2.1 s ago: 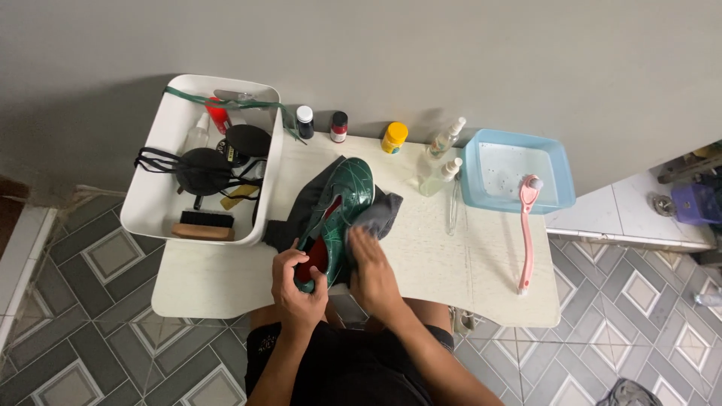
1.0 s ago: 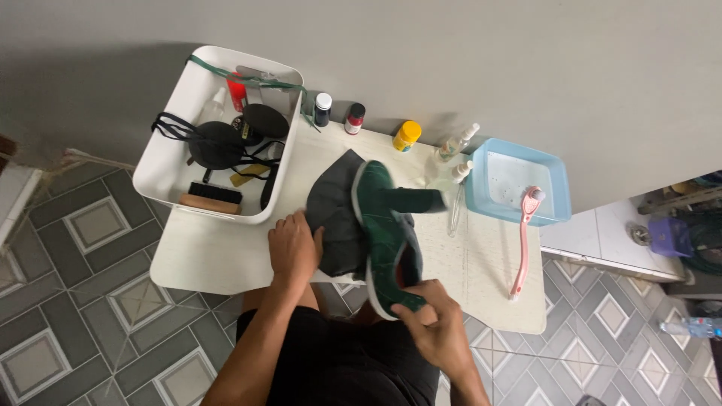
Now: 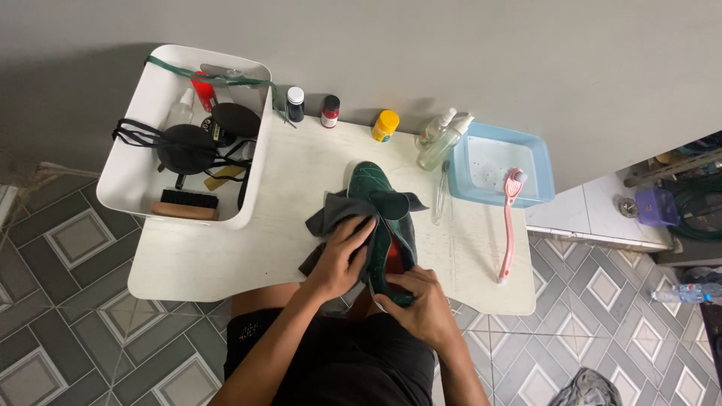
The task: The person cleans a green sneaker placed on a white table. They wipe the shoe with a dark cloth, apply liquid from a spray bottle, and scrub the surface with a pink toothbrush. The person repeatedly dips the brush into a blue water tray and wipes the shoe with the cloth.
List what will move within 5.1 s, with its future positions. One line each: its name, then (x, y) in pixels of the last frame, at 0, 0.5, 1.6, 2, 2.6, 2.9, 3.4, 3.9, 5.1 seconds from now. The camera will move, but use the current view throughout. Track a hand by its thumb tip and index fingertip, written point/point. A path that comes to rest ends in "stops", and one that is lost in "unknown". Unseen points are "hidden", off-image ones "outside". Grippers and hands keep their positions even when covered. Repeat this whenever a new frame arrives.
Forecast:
green sneaker: (385, 231) (390, 227) (380, 224) (377, 210) (382, 201) (383, 200) (381, 206) (356, 212) (397, 201)
dark gray cloth: (342, 226) (346, 229) (353, 238) (352, 256) (355, 255) (351, 249) (343, 260) (345, 281) (384, 280)
left hand: (364, 252)/(377, 219) (357, 186)/(358, 163) (347, 206)/(348, 180) (351, 245)/(359, 220) (386, 285)/(394, 265) (368, 244)/(375, 213) (362, 289)/(323, 255) (320, 264)/(314, 240) (368, 234)/(361, 196)
right hand: (378, 301)/(385, 281) (382, 300)/(380, 288) (384, 282)/(384, 273) (381, 255)/(385, 249) (393, 235)/(395, 237) (392, 236)/(387, 245) (419, 228)/(399, 235) (357, 276)/(347, 254) (399, 236)/(396, 208)

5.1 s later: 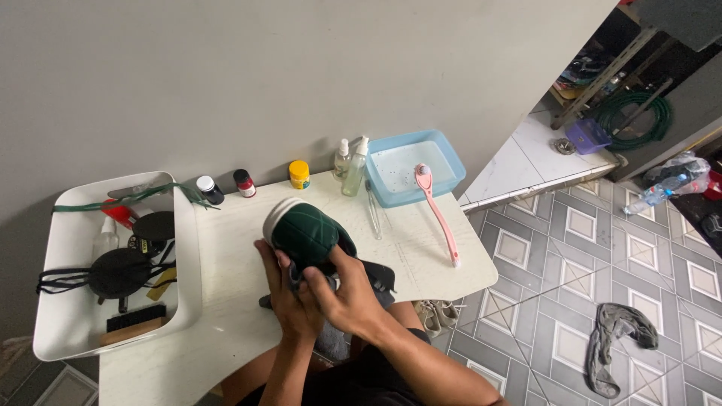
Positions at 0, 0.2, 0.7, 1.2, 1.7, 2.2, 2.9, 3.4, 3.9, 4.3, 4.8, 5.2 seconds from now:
green sneaker: (309, 242) (292, 248) (292, 254) (343, 232) (339, 237) (339, 236) (348, 237) (344, 240) (342, 255) (340, 271) (337, 269) (334, 262)
dark gray cloth: (322, 316) (320, 313) (304, 314) (307, 306) (298, 297) (305, 294) (305, 290) (314, 316) (303, 319) (290, 322) (282, 323) (283, 304)
left hand: (301, 281)/(278, 251) (295, 275)/(264, 264) (272, 289)/(241, 275) (309, 296)/(303, 288) (279, 283)/(291, 269) (314, 293)/(295, 264) (322, 277)/(304, 253) (328, 307)/(317, 284) (290, 300)/(279, 280) (287, 301)/(270, 282) (270, 295)/(277, 295) (285, 302)/(300, 284)
right hand: (312, 273)/(303, 250) (309, 274)/(305, 268) (309, 300)/(296, 282) (333, 266)/(340, 248) (332, 266)/(330, 264) (335, 266)/(330, 266) (345, 262)/(337, 259) (352, 263)/(349, 255) (363, 280)/(349, 244) (366, 285)/(361, 276) (360, 276)/(363, 267) (357, 274)/(357, 270)

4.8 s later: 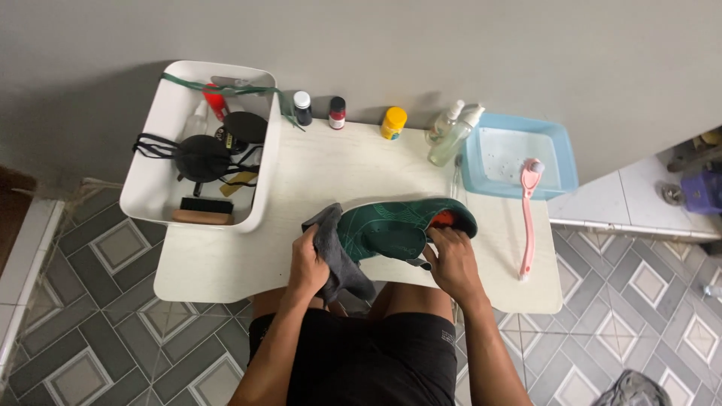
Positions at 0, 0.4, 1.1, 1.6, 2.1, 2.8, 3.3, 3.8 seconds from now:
green sneaker: (400, 229) (400, 222) (403, 205) (382, 240) (407, 248) (441, 222) (486, 233) (492, 254)
dark gray cloth: (336, 257) (341, 240) (327, 247) (341, 228) (334, 203) (358, 221) (334, 239) (385, 219)
left hand: (335, 227)/(340, 230) (345, 240)/(362, 228) (312, 255)/(316, 225) (357, 218)/(339, 186) (338, 173)/(331, 135) (367, 224)/(359, 226) (335, 208)/(329, 228) (406, 214)/(410, 200)
right hand: (421, 245)/(426, 237) (419, 242)/(420, 239) (414, 227)/(423, 231) (395, 259)/(394, 248) (445, 270)/(425, 252) (457, 250)/(441, 244) (499, 266)/(482, 249) (509, 286)/(491, 269)

